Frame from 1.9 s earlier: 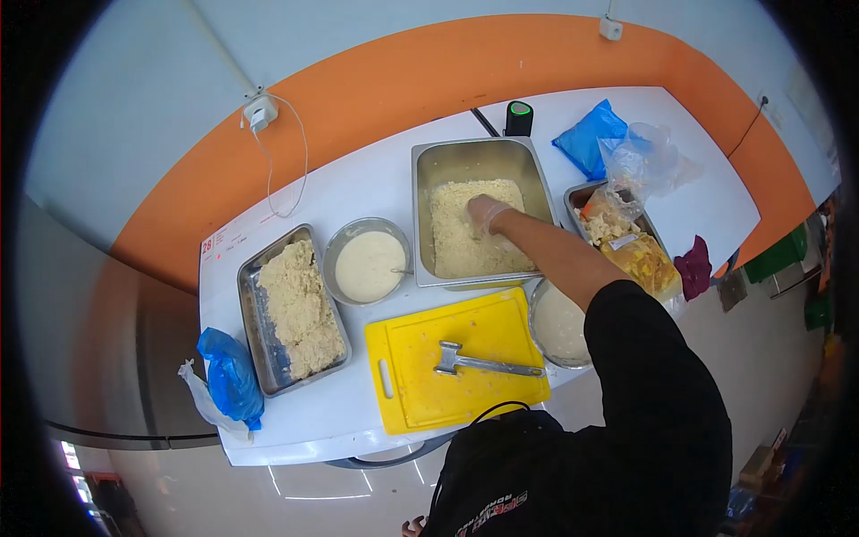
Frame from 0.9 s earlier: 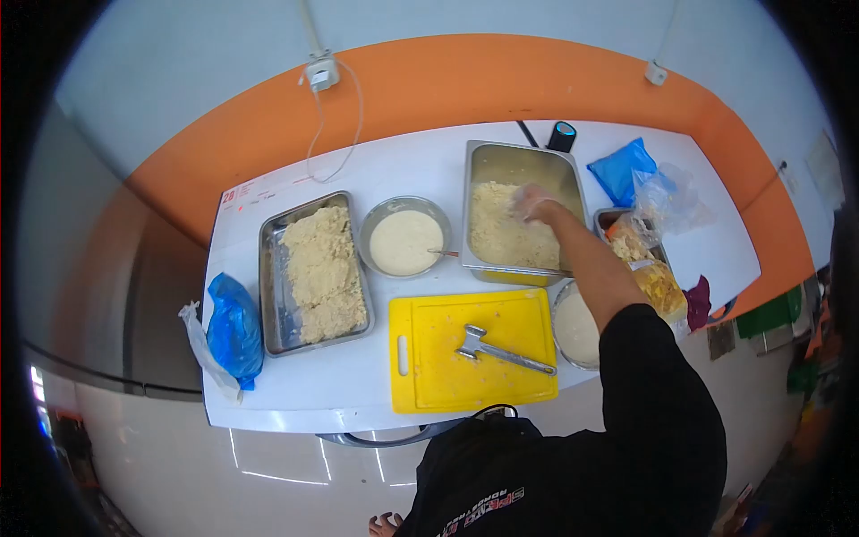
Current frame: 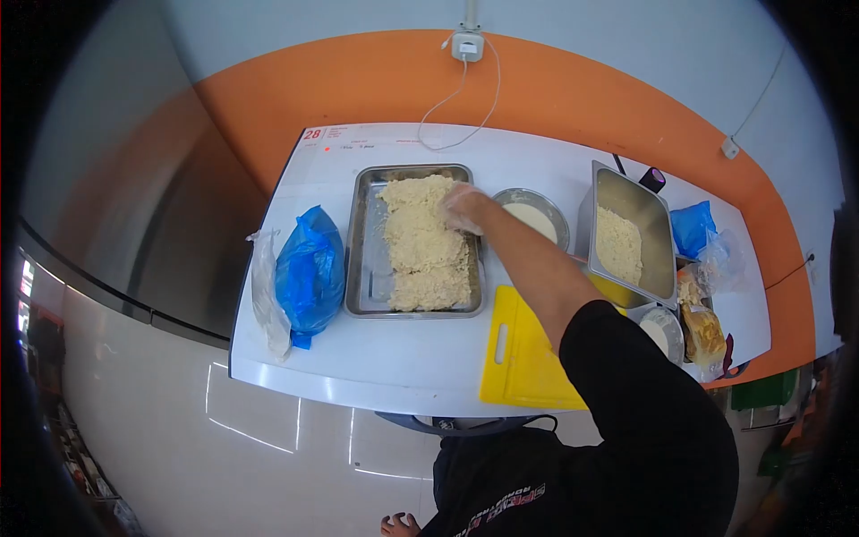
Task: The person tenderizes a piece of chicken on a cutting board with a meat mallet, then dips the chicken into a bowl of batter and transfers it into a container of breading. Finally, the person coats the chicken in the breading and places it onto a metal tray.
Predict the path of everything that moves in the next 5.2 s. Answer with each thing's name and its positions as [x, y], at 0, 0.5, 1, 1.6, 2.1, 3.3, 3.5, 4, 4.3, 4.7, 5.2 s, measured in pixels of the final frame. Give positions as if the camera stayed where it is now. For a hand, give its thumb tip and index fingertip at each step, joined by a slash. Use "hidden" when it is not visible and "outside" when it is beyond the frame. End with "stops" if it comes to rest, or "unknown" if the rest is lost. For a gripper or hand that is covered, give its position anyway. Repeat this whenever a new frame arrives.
breaded chicken cutlet: [434, 219] [431, 233] [420, 234] [415, 235] [426, 238] stops
left hand: [406, 510]/[396, 509] [397, 497]/[388, 495] [391, 493]/[382, 490] [392, 497]/[382, 495] [386, 498]/[376, 496] [693, 367]/[691, 363] [666, 365]/[661, 356] [423, 477]/[416, 476] [417, 486]/[413, 485] [443, 500]/[438, 499] [447, 503]/[434, 498]
right hand: [458, 219]/[455, 212] [448, 228]/[450, 225] [431, 228]/[444, 232] [407, 229]/[415, 230] [428, 185]/[435, 180] [675, 274]/[678, 244] [706, 234]/[694, 214] [749, 266]/[736, 260] [710, 273]/[708, 266] [698, 278]/[697, 277] [714, 272]/[714, 269]

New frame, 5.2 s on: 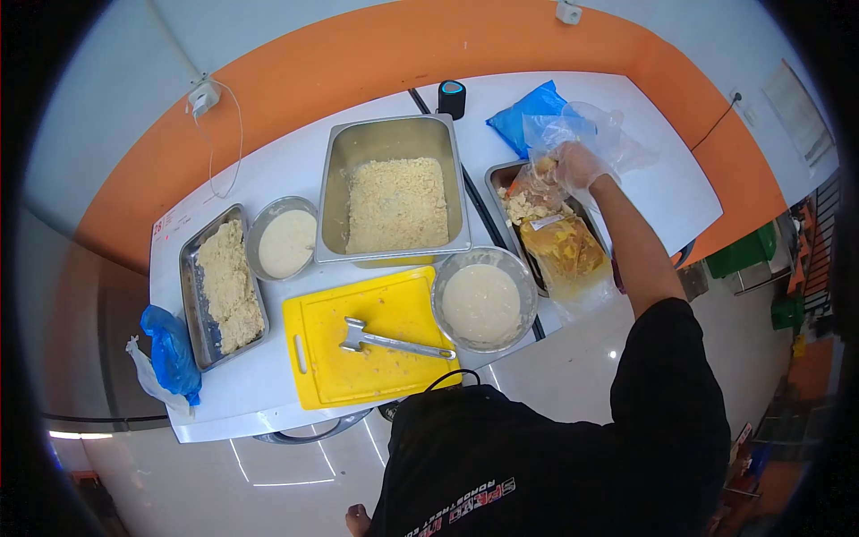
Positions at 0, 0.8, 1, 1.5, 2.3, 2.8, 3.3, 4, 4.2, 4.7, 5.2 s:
metal meat mallet: [389, 342] [389, 342] [389, 342] [389, 342] [389, 342] [379, 337] [373, 319] [345, 317] [342, 319] [326, 315] [332, 326]
raw chicken fillet: [554, 166] [564, 173] [569, 173] [561, 180] [333, 361] [299, 348] [329, 339] [326, 340] [326, 341] [324, 338] [324, 345]
left hand: [366, 497]/[358, 493] [345, 485]/[344, 486] [340, 483]/[340, 483] [312, 460]/[309, 456] [320, 367]/[316, 364] [305, 343]/[296, 339] [336, 370]/[335, 358] [345, 350]/[327, 341] [344, 351]/[327, 342] [340, 351]/[327, 345] [340, 357]/[328, 349]
right hand: [551, 166]/[554, 162] [566, 169]/[561, 165] [572, 155]/[560, 153] [548, 165]/[542, 152] [340, 358]/[338, 341] [380, 348]/[379, 331] [374, 335]/[376, 324] [348, 333]/[352, 327] [346, 337]/[348, 326] [335, 341]/[343, 332] [338, 348]/[343, 337]

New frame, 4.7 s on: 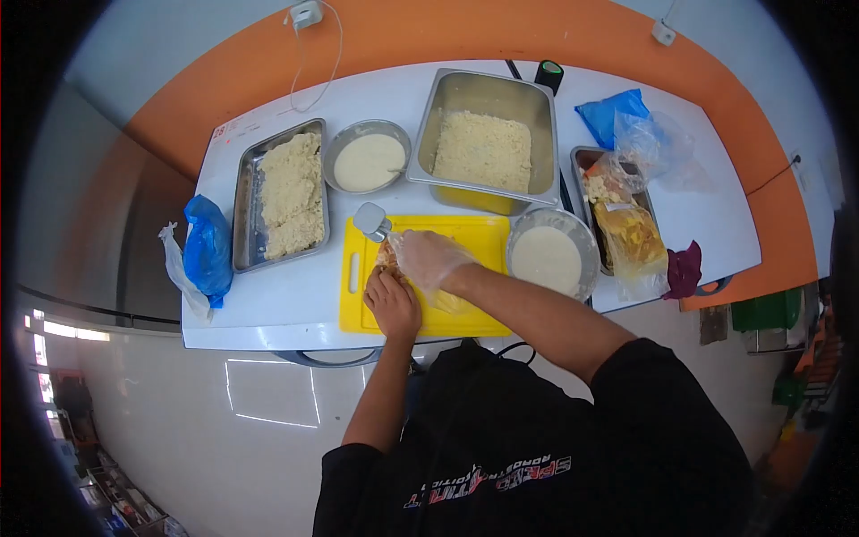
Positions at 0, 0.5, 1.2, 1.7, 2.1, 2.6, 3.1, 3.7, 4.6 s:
metal meat mallet: [395, 238] [398, 250] [403, 246] [417, 234] [416, 254] [402, 247] [393, 227] [414, 249] [420, 268]
left hand: [401, 275]/[388, 266] [399, 282]/[389, 270] [401, 279]/[388, 273] [405, 279]/[386, 264] [408, 278]/[388, 263] [407, 286]/[388, 269] [409, 278]/[388, 266] [417, 300]/[394, 279] [412, 294]/[389, 276]
right hand: [404, 261]/[411, 256] [405, 269]/[410, 261] [415, 272]/[419, 264] [426, 261]/[430, 252] [415, 259]/[421, 254] [410, 275]/[408, 251] [407, 266]/[406, 246] [422, 266]/[419, 256] [425, 281]/[422, 273]

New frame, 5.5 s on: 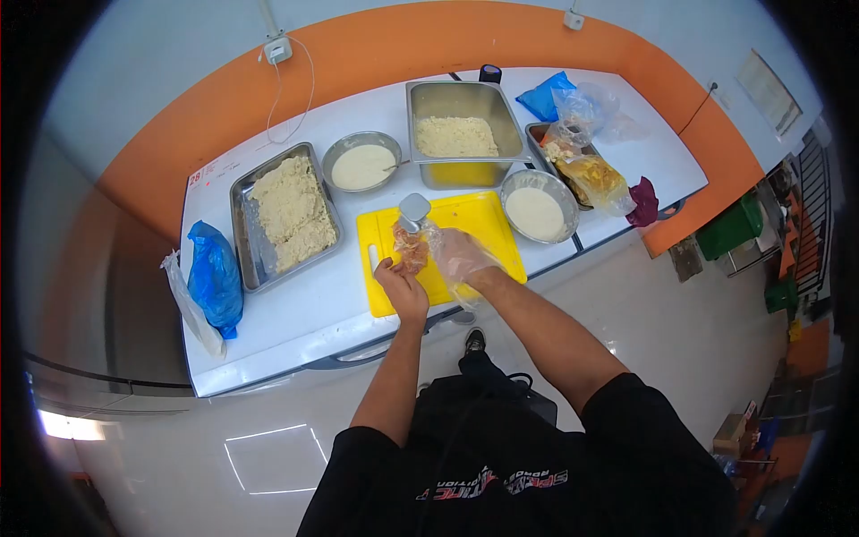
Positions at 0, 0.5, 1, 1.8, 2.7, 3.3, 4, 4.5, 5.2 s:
metal meat mallet: [431, 230] [423, 268] [419, 277] [440, 267] [438, 256] [439, 248] [416, 221] [416, 239] [418, 218]
left hand: [402, 265]/[391, 255] [386, 271]/[379, 261] [383, 277]/[370, 264] [401, 271]/[395, 254] [396, 272]/[386, 257] [407, 270]/[392, 258] [403, 268]/[388, 257] [401, 269]/[387, 258] [411, 268]/[394, 257]
right hand: [436, 265]/[436, 251] [430, 285]/[431, 271] [427, 284]/[429, 272] [447, 288]/[451, 274] [438, 267]/[436, 251] [440, 265]/[438, 249] [413, 263]/[418, 235] [417, 263]/[419, 239] [410, 267]/[414, 225]

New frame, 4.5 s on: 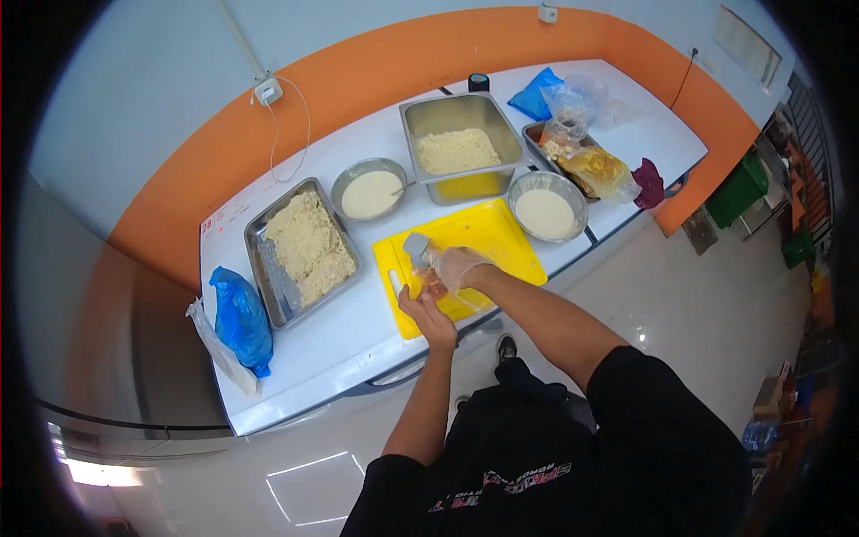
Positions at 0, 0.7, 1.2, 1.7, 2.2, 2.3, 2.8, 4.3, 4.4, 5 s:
metal meat mallet: [434, 258] [432, 237] [427, 241] [447, 255] [435, 261] [434, 257] [438, 271] [456, 284] [472, 254] [495, 241]
left hand: [423, 289]/[408, 280] [433, 286]/[414, 278] [430, 286]/[414, 277] [434, 287]/[416, 278] [431, 288]/[415, 279] [429, 289]/[412, 280] [425, 290]/[410, 281] [410, 301]/[395, 291] [413, 303]/[393, 293] [388, 383]/[361, 380]
right hand: [437, 280]/[436, 257] [432, 286]/[429, 244] [436, 282]/[428, 240] [449, 281]/[442, 247] [437, 287]/[435, 257] [438, 285]/[436, 262] [434, 280]/[435, 260] [457, 291]/[457, 282] [472, 260]/[477, 257] [423, 249]/[423, 242]

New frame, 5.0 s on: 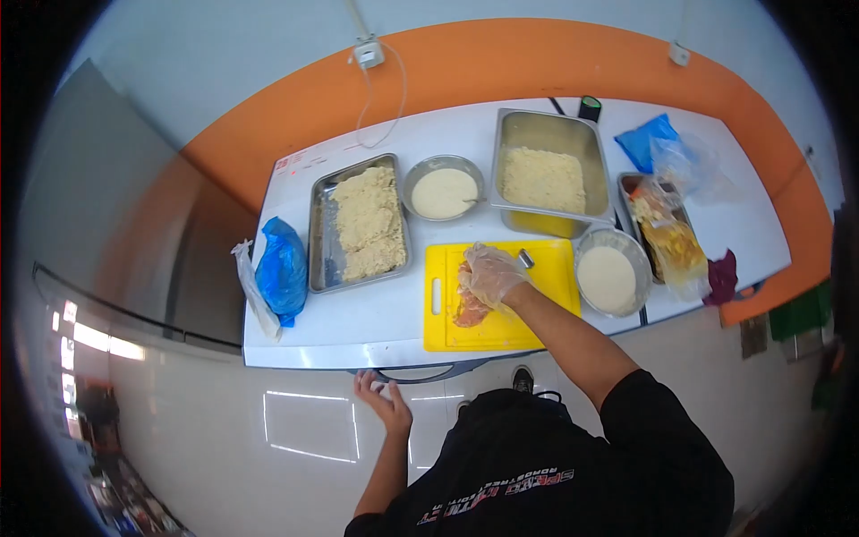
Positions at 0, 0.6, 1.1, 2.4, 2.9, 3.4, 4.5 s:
raw chicken fillet: [470, 295] [471, 301] [473, 298] [612, 287] [622, 271] [612, 265] [613, 260]
left hand: [391, 382]/[367, 371] [425, 476]/[406, 472] [413, 448]/[393, 441] [419, 437]/[403, 429] stops
right hand: [469, 275]/[474, 267] [467, 278]/[471, 268] [461, 270]/[459, 266] [613, 295]/[612, 290] [634, 239]/[632, 233] [602, 275]/[609, 281] [608, 275]/[611, 276]

